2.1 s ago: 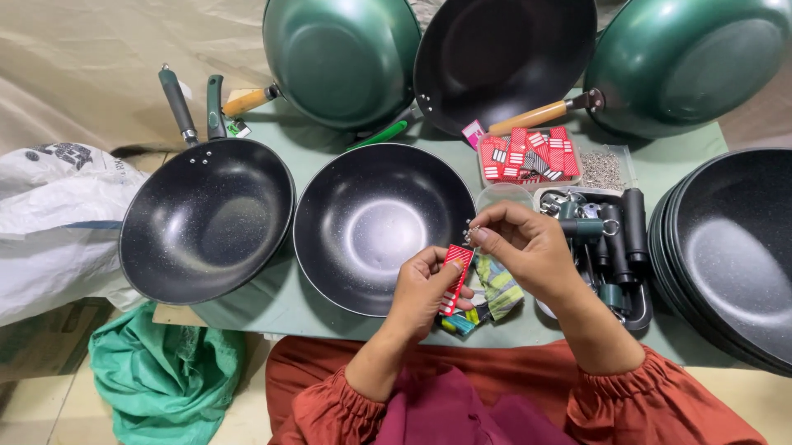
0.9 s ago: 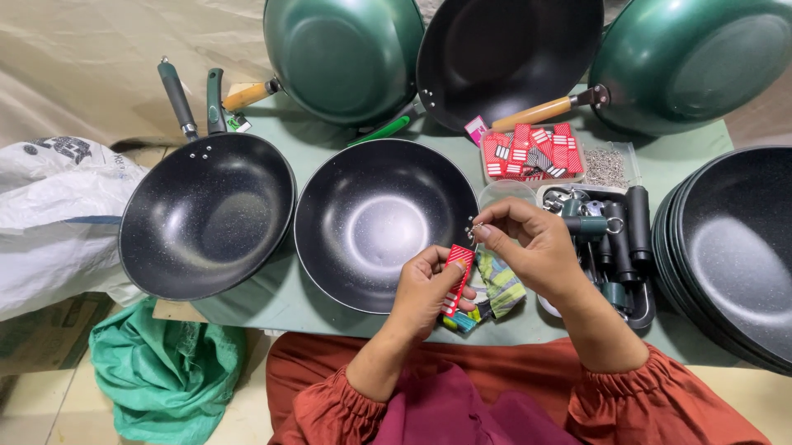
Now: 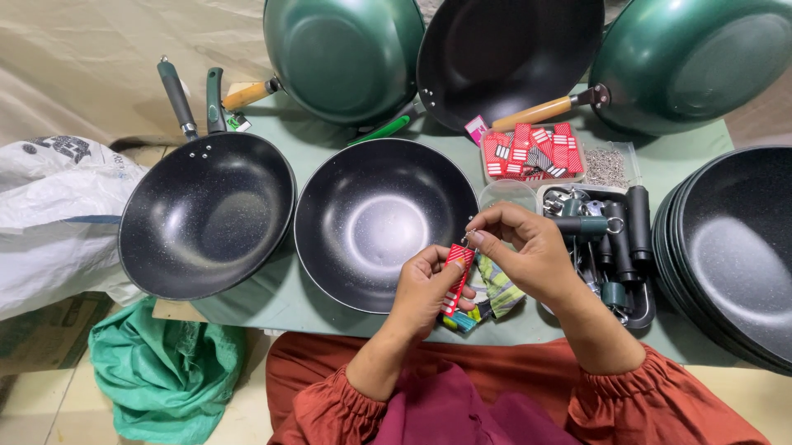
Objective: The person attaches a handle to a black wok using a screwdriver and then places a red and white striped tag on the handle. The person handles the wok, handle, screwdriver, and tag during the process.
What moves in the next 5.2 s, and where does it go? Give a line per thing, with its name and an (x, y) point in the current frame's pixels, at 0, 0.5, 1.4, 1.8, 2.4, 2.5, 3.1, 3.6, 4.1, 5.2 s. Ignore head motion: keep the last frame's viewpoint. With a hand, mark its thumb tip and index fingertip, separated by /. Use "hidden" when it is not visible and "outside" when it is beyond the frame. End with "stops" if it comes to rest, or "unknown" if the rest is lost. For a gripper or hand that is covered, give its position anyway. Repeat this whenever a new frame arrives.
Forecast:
red and white striped tag: (455, 274) (458, 275) (451, 273) (442, 270) (430, 265) (431, 265) (436, 262) (434, 257) (425, 261) (444, 263)
small metal ball chain: (465, 237) (465, 237) (456, 237) (448, 235) (441, 246) (442, 247) (447, 239) (450, 243) (440, 241) (440, 245)
left hand: (464, 262)/(466, 262) (466, 263)/(468, 263) (459, 257)/(460, 257) (447, 254)/(450, 248) (441, 255)/(449, 250) (442, 255)/(449, 252) (447, 255)/(450, 252) (441, 247)/(444, 252) stops
right hand: (470, 233)/(469, 228) (470, 230)/(468, 226) (467, 237)/(458, 227) (467, 235)/(455, 230) (445, 249)/(444, 239) (446, 248)/(445, 239) (449, 239)/(450, 234) (457, 230)/(459, 205) (448, 242)/(441, 232) (443, 241)/(442, 230)

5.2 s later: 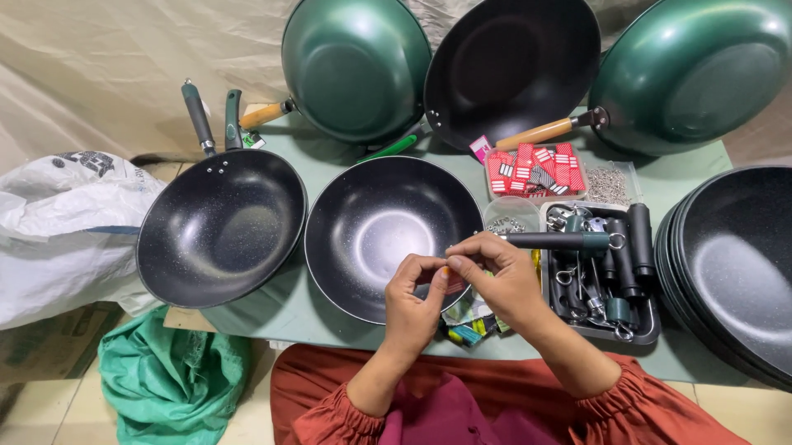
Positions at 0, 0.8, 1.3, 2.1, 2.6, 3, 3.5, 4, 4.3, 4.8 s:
red and white striped tag: (450, 279) (454, 284) (451, 270) (452, 292) (456, 293) (459, 292) (459, 295) stops
right hand: (450, 258)/(448, 248) (463, 250)/(462, 242) (457, 257)/(456, 246) (457, 257)/(454, 249) (461, 254)/(453, 248) (460, 256)/(454, 248) (460, 257)/(453, 250) (451, 266)/(445, 257) (449, 267)/(443, 259) (448, 270)/(442, 263)

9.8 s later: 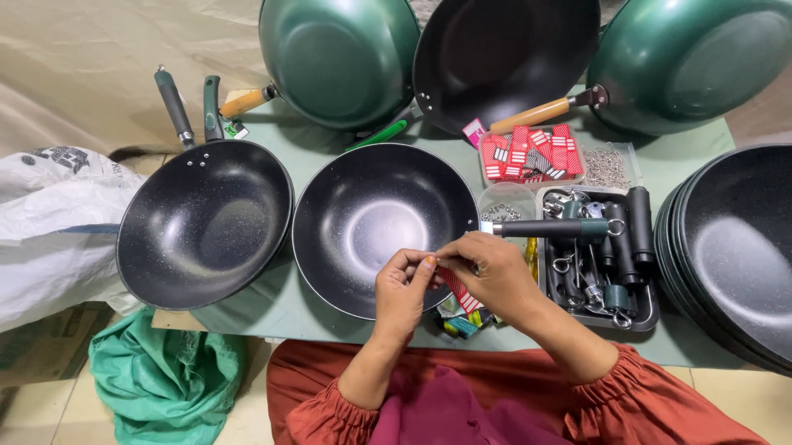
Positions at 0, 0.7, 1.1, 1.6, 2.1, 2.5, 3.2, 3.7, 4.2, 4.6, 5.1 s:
red and white striped tag: (460, 290) (447, 264) (447, 255) (503, 237) (616, 248) (625, 261) hidden hidden hidden (607, 250) (606, 249)
small metal ball chain: (434, 257) (437, 252) (435, 250) (496, 235) hidden hidden hidden hidden hidden hidden hidden
left hand: (432, 258)/(436, 255) (424, 248)/(430, 248) (431, 246)/(435, 245) (491, 236)/(494, 234) (584, 231)/(592, 226) (613, 226)/(617, 227) (593, 235)/(608, 231) (598, 234)/(611, 232) (602, 236)/(601, 233) (607, 221)/(608, 220) (608, 223)/(606, 221)
right hand: (443, 260)/(437, 259) (452, 242)/(449, 238) (446, 248)/(442, 246) (497, 244)/(492, 236) (649, 234)/(654, 229) (632, 245)/(633, 243) (624, 244)/(620, 241) (617, 239)/(619, 233) (614, 237)/(616, 233) (627, 240)/(623, 236) (615, 231)/(614, 222)

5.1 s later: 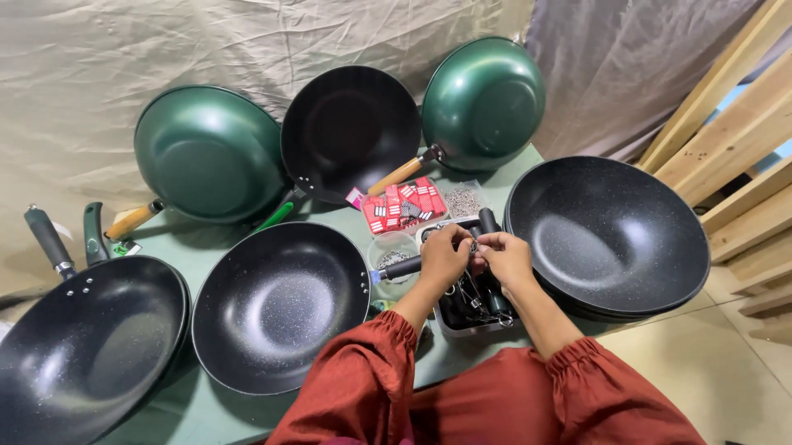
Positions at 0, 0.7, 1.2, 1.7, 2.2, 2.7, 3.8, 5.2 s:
left hand: (470, 241)/(469, 240) (474, 243)/(477, 240) (474, 244)/(476, 243) (474, 245)/(477, 243) (472, 242)/(472, 232) (473, 243)/(471, 225) (475, 244)/(473, 224) (474, 243)/(475, 241)

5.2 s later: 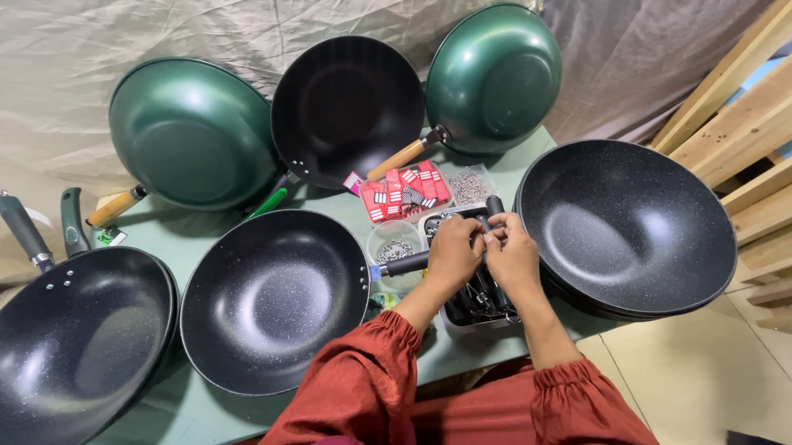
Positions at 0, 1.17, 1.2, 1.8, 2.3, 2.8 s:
red and white striped tag: hidden (482, 261) (482, 261) (485, 265) (496, 276) hidden

